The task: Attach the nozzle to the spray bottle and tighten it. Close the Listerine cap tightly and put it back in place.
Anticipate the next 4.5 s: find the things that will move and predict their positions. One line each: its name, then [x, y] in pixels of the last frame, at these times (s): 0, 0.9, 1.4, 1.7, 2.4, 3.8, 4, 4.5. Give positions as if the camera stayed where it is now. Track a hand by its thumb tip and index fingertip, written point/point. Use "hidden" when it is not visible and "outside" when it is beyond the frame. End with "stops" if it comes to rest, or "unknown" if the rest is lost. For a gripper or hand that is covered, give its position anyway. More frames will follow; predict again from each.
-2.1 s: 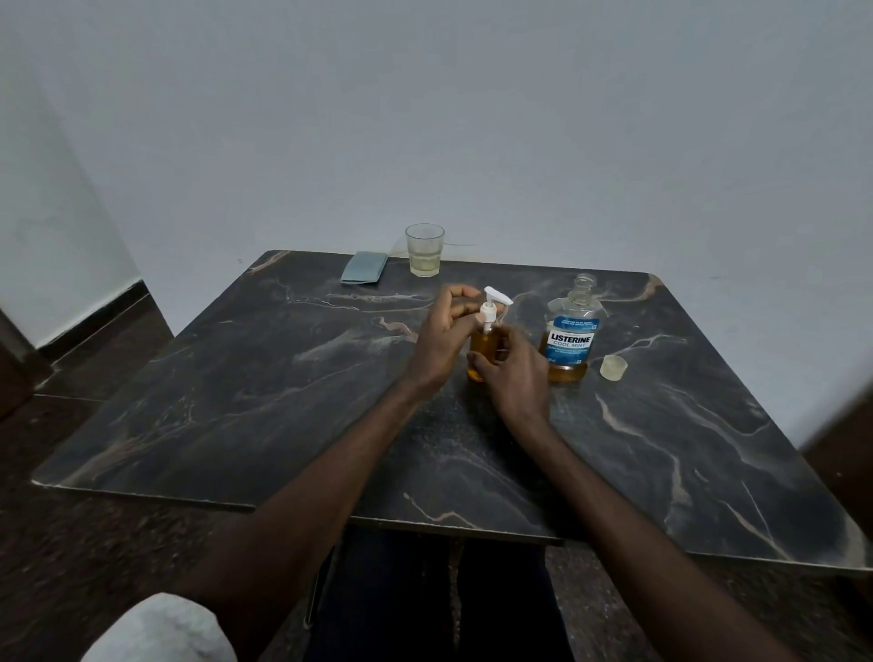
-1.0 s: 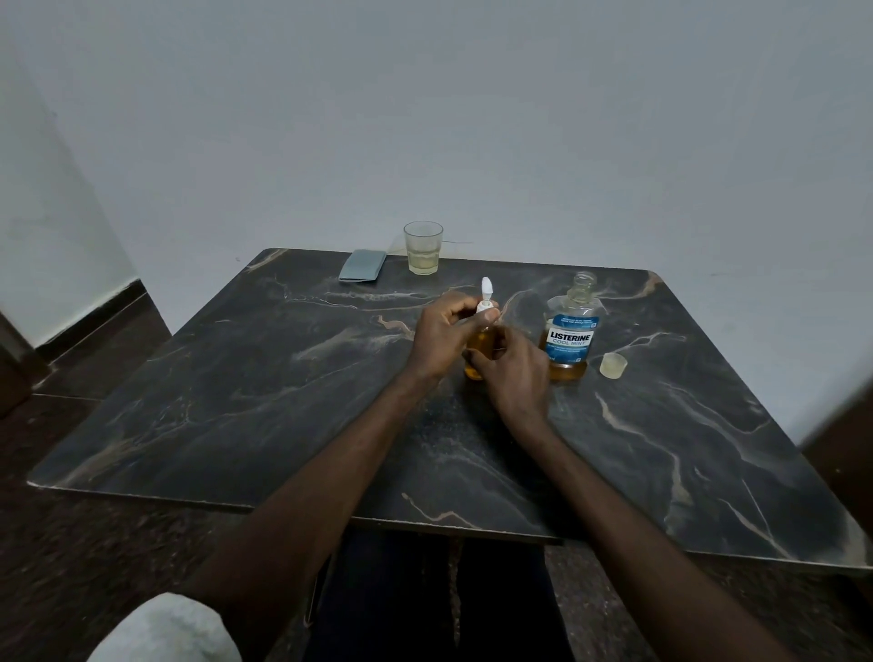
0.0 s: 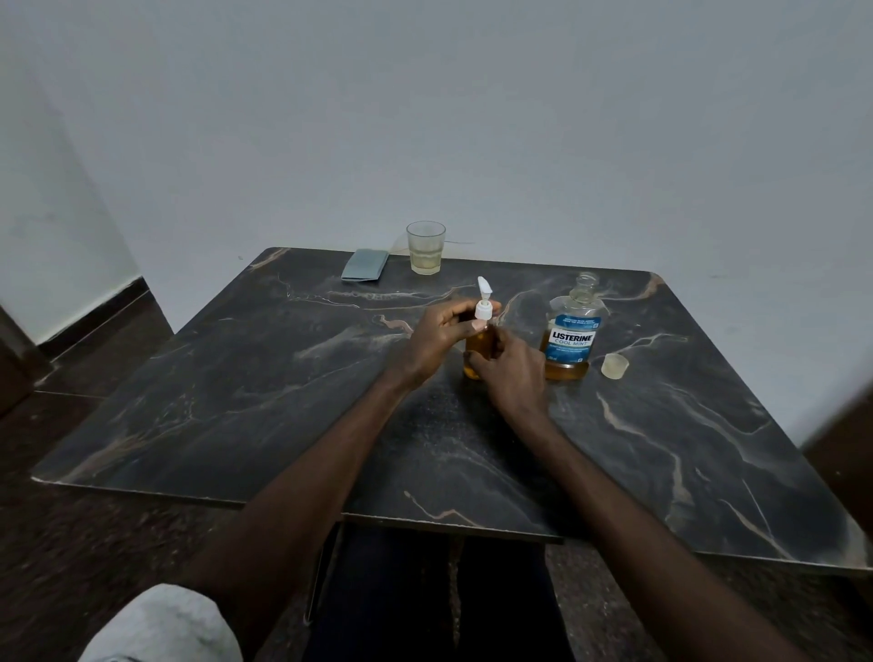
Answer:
small pump bottle of amber liquid: [479, 347] [478, 338] [457, 334] stops
white pump nozzle: [484, 298] [482, 297] [457, 292] stops
translucent Listerine cap: [615, 366] [615, 366] [613, 366] [612, 366] [649, 274] [586, 280] stops
left hand: [481, 321]/[491, 304] [498, 347]/[465, 320] [484, 341]/[434, 307] [557, 339]/[530, 292] [575, 346]/[556, 313] stops
right hand: [471, 352]/[491, 326] [530, 368]/[537, 346] [598, 346]/[598, 339] [627, 359]/[640, 334] [635, 267]/[642, 259] [569, 299]/[570, 278] [579, 298]/[579, 286] [584, 297]/[578, 279]

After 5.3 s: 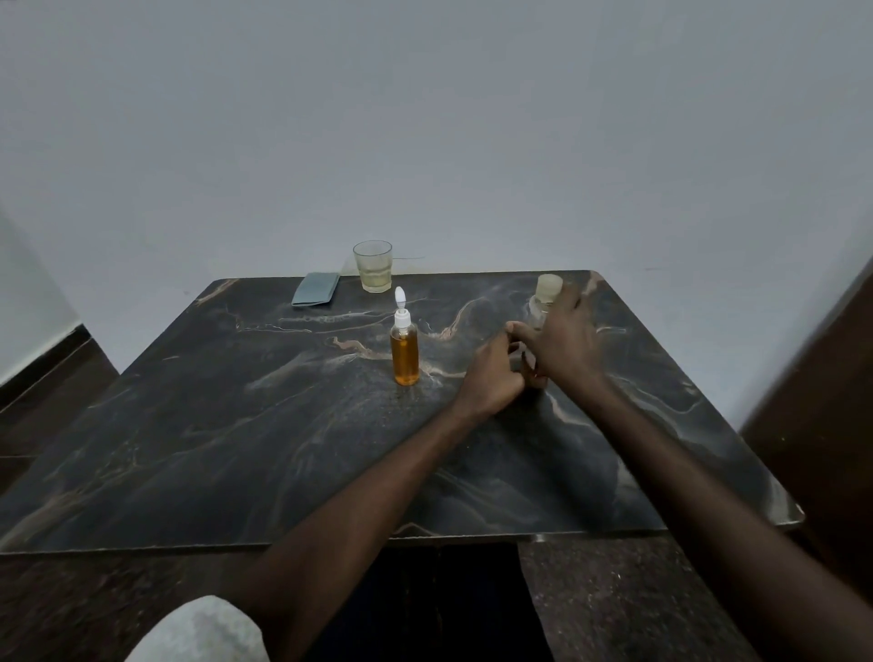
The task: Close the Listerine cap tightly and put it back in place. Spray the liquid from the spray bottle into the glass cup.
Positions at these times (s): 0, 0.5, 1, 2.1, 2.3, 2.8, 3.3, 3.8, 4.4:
Listerine bottle: [536, 337] [572, 335] [595, 328] [601, 331] stops
translucent Listerine cap: [548, 288] [584, 282] [606, 284] [617, 282] stops
clear glass cup: [374, 266] [374, 266] [374, 266] [374, 266] [374, 266] [374, 266] [374, 258] [365, 277] [353, 328]
left hand: [532, 375]/[522, 337] [560, 352]/[556, 327] [581, 360]/[574, 345] [471, 257]/[487, 227] [372, 241]/[384, 209] [388, 293]/[346, 263] [400, 266]/[349, 244] [382, 281]/[341, 261] [370, 336]/[324, 302]
right hand: [511, 327]/[558, 298] [572, 333]/[589, 298] [567, 330]/[606, 310] [582, 326]/[585, 295] [471, 328]/[470, 304] [436, 336]/[434, 321] [429, 336]/[430, 323] [434, 338]/[431, 326] [402, 324]/[429, 292]

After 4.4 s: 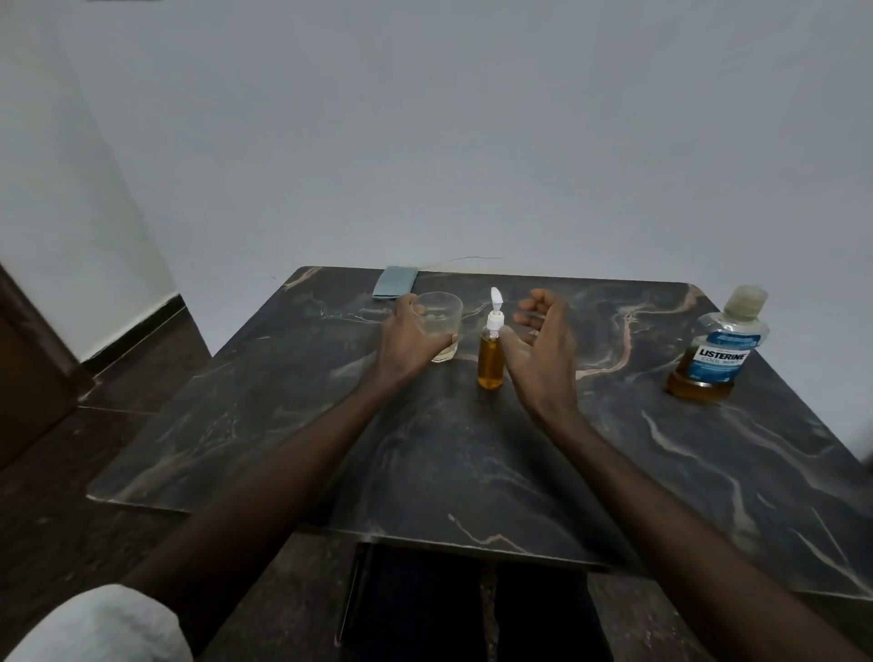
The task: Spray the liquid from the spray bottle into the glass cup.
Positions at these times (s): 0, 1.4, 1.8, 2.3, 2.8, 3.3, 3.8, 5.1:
small pump bottle of amber liquid: [491, 359] [516, 356] [505, 350] [503, 352] [498, 352] [505, 354] [506, 354] [517, 366]
white pump nozzle: [496, 310] [510, 306] [489, 310] [485, 318] [481, 322] [491, 325] [493, 320] [521, 321]
clear glass cup: [439, 325] [452, 345] [454, 350] stops
left hand: [457, 334]/[412, 296] [473, 363]/[435, 319] [474, 370]/[442, 323] stops
right hand: [500, 326]/[531, 295] [496, 355]/[507, 280] [480, 350]/[480, 289] [481, 361]/[476, 300] [479, 361]/[475, 307] [487, 355]/[485, 313] [489, 355]/[490, 304] [492, 362]/[521, 318]

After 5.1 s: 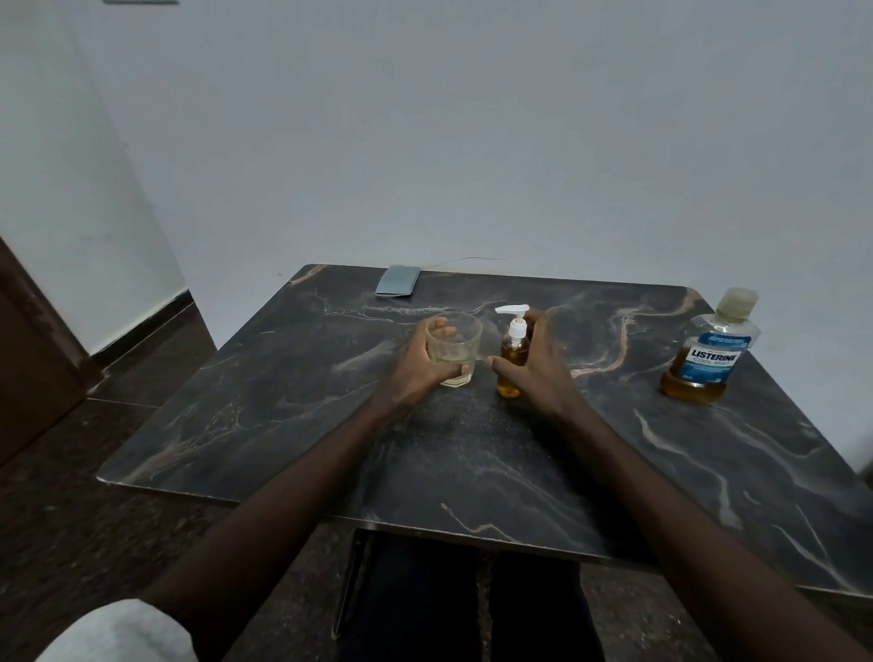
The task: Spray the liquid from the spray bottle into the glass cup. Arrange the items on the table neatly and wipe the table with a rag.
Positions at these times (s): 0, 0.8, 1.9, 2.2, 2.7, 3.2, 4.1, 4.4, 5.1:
small pump bottle of amber liquid: [513, 363] [511, 353] [511, 346] [511, 347] [523, 303] [513, 272] stops
white pump nozzle: [517, 319] [516, 309] [515, 303] [515, 303] [528, 263] [516, 237] stops
clear glass cup: [453, 348] [452, 307] [463, 263] stops
left hand: [469, 371]/[444, 326] [463, 325]/[432, 297] [470, 275]/[446, 259] [470, 277]/[446, 263] [465, 305]/[447, 281] [467, 302]/[451, 288] [468, 304]/[451, 292] [469, 303]/[457, 304] [693, 397]/[662, 336]
right hand: [488, 359]/[517, 317] [508, 346]/[522, 321] [504, 350]/[525, 316] [506, 354]/[525, 317] [522, 304]/[534, 279] [508, 271]/[522, 249] [508, 272]/[529, 241] [513, 298]/[526, 264] [809, 340]/[810, 326]

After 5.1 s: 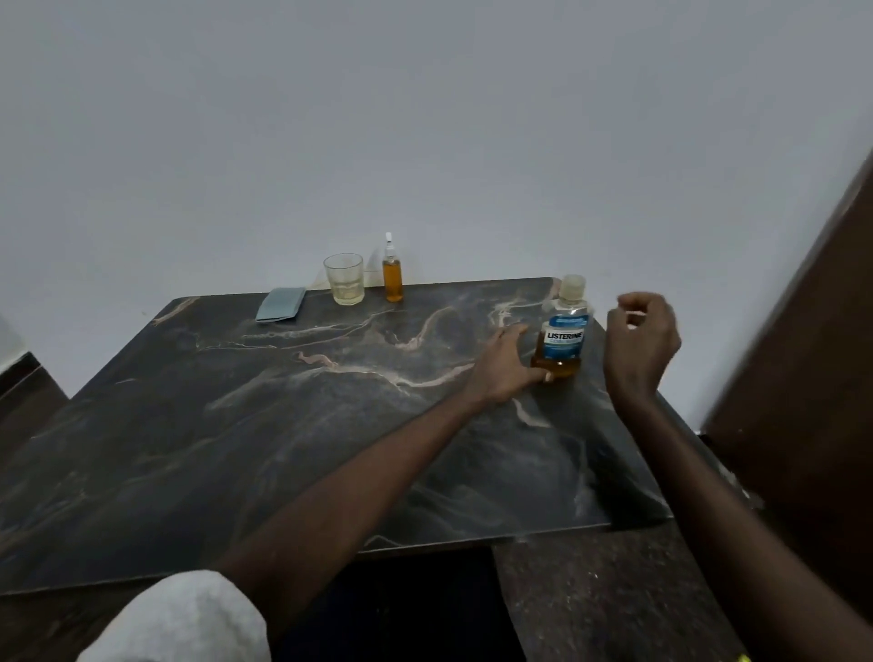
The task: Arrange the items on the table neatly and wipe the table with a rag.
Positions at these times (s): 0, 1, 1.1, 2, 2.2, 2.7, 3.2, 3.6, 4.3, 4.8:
Listerine bottle: [562, 336] [478, 321] [474, 317] [448, 278] [447, 272] [447, 265] stops
translucent Listerine cap: [573, 287] [481, 277] [475, 273] [449, 241] [448, 235] [447, 228] stops
left hand: [550, 375]/[523, 325] [465, 346]/[456, 324] [460, 342]/[451, 321] [437, 301]/[425, 290] [435, 293]/[424, 283] [436, 285]/[423, 276] [435, 284]/[422, 275] [432, 293]/[423, 278] [328, 333]/[302, 307] [252, 332]/[235, 311]
right hand: [622, 312]/[623, 300] [492, 344]/[496, 328] [487, 340]/[494, 323] [462, 298]/[467, 291] [463, 292]/[467, 283] [461, 285]/[464, 276] [460, 281]/[465, 273] [459, 287]/[469, 275] [379, 340]/[394, 313] [284, 322]/[299, 296]

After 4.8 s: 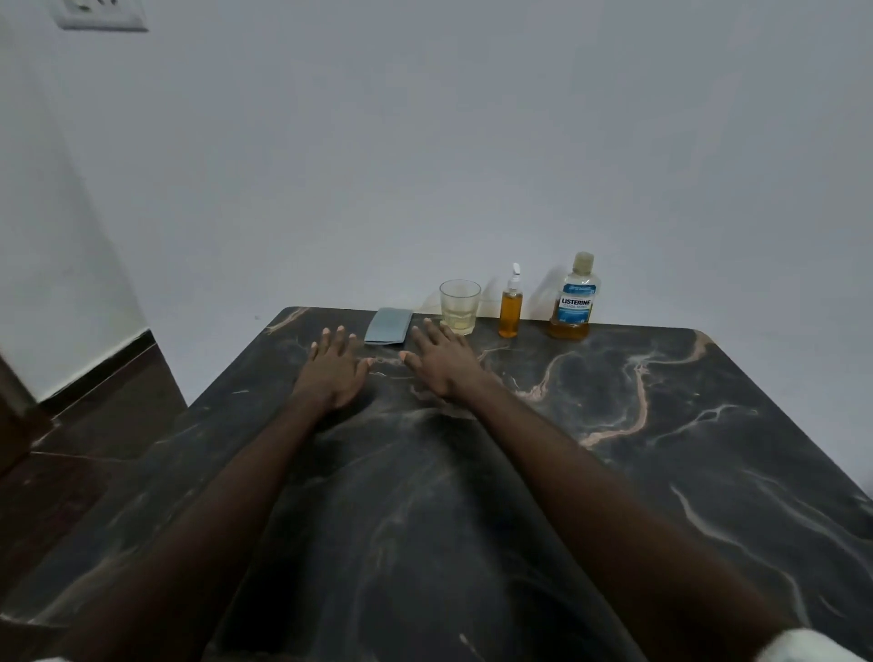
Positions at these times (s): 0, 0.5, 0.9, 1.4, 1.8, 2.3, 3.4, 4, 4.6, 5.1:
folded light blue rag: [389, 326] [387, 324] [389, 332] [403, 357] [420, 383] [447, 422] [449, 416] [543, 412] [490, 455] [504, 385]
left hand: [368, 358]/[350, 332] [361, 364]/[344, 345] [355, 364]/[343, 345] [353, 362]/[344, 346] [359, 364]/[348, 343] [422, 392]/[412, 369] [424, 397]/[418, 378] [425, 397]/[419, 377] [424, 397]/[417, 376] [418, 397]/[413, 387]
right hand: [404, 353]/[418, 325] [367, 342]/[382, 319] [370, 350]/[380, 335] [388, 378]/[393, 362] [406, 408]/[406, 389] [427, 454]/[436, 449] [443, 414]/[452, 395] [536, 436]/[530, 384] [470, 479]/[472, 427] [473, 392]/[484, 367]

